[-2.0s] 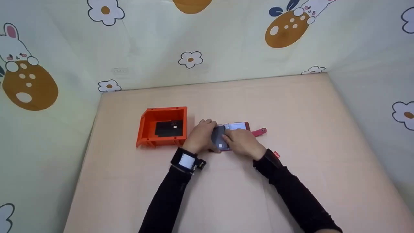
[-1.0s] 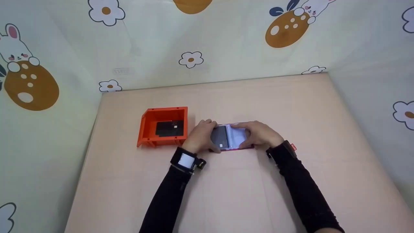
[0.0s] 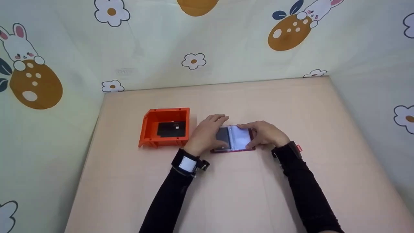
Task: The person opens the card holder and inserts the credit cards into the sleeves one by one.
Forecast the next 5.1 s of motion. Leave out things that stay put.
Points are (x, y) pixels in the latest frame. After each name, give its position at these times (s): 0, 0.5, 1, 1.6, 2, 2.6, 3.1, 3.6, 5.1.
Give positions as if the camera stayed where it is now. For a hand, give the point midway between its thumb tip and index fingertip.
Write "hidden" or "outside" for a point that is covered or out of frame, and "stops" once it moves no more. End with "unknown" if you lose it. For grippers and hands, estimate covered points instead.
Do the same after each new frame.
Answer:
black credit card: (171, 129) (171, 129) (177, 130) (176, 131) (175, 130) (166, 116) (172, 113) (177, 113) (185, 108)
left hand: (224, 132) (178, 126) (169, 134) (168, 135) (171, 135) (163, 106) (167, 102) (173, 102) (184, 101)

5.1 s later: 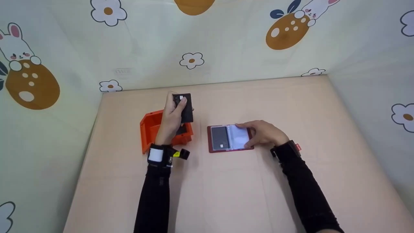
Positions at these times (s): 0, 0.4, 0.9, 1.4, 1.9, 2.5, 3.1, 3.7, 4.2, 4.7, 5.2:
black credit card: (183, 108) (213, 119) (224, 131) (225, 134) (226, 136) (227, 137) (228, 138) (233, 137) (237, 137) (240, 137) (240, 137)
left hand: (182, 100) (209, 114) (222, 128) (221, 132) (223, 134) (224, 134) (224, 133) (229, 132) (231, 139) (235, 136) (227, 139)

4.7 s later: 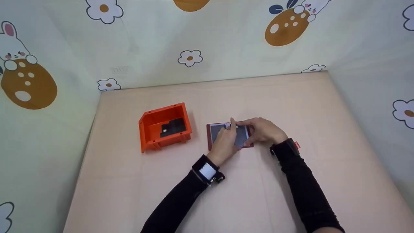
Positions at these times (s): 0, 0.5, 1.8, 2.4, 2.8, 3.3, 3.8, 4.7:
black credit card: (239, 135) (240, 135) (225, 134) (221, 136) stops
left hand: (235, 134) (227, 137) (221, 134) (218, 139) (218, 139) (216, 125) (165, 126) (164, 133)
right hand: (238, 136) (238, 136) (228, 124) (234, 135) (242, 135) stops

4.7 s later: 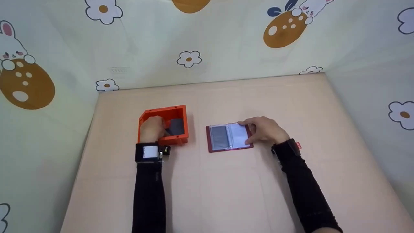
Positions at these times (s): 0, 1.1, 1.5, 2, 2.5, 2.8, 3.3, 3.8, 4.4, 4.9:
black credit card: (171, 127) (170, 126) (165, 128) (162, 123) (162, 115) (159, 104) (162, 105) (157, 99) stops
left hand: (162, 134) (170, 124) (160, 125) (157, 118) (157, 116) (154, 106) (155, 105) (152, 99) (152, 95) (153, 95)

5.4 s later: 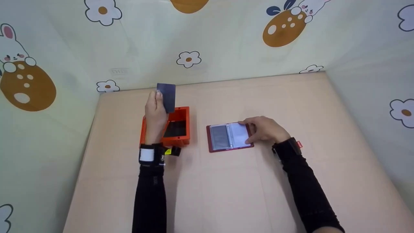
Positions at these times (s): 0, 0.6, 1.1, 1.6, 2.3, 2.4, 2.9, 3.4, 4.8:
black credit card: (166, 98) (178, 99) (205, 107) (228, 120) (230, 122) (229, 122) (232, 124) (233, 124) (248, 114)
left hand: (162, 97) (173, 98) (200, 107) (221, 119) (223, 121) (223, 121) (227, 125) (227, 125) (217, 139)
right hand: (241, 135) (241, 135) (241, 135) (240, 135) (233, 117) (231, 114) (231, 118) (232, 117) (247, 107)

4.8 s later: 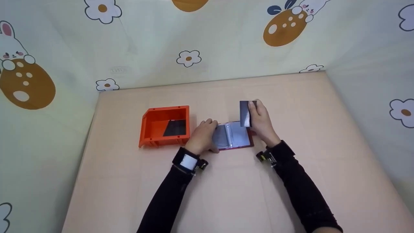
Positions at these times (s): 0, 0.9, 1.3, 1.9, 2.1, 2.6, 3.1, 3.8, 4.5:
black credit card: (248, 114) (251, 113) (250, 113) (247, 115) (246, 106) (246, 105) (246, 114) (248, 117) (240, 121)
right hand: (247, 107) (247, 105) (245, 105) (243, 103) (244, 105) (242, 114) (242, 108) (246, 107) (238, 114)

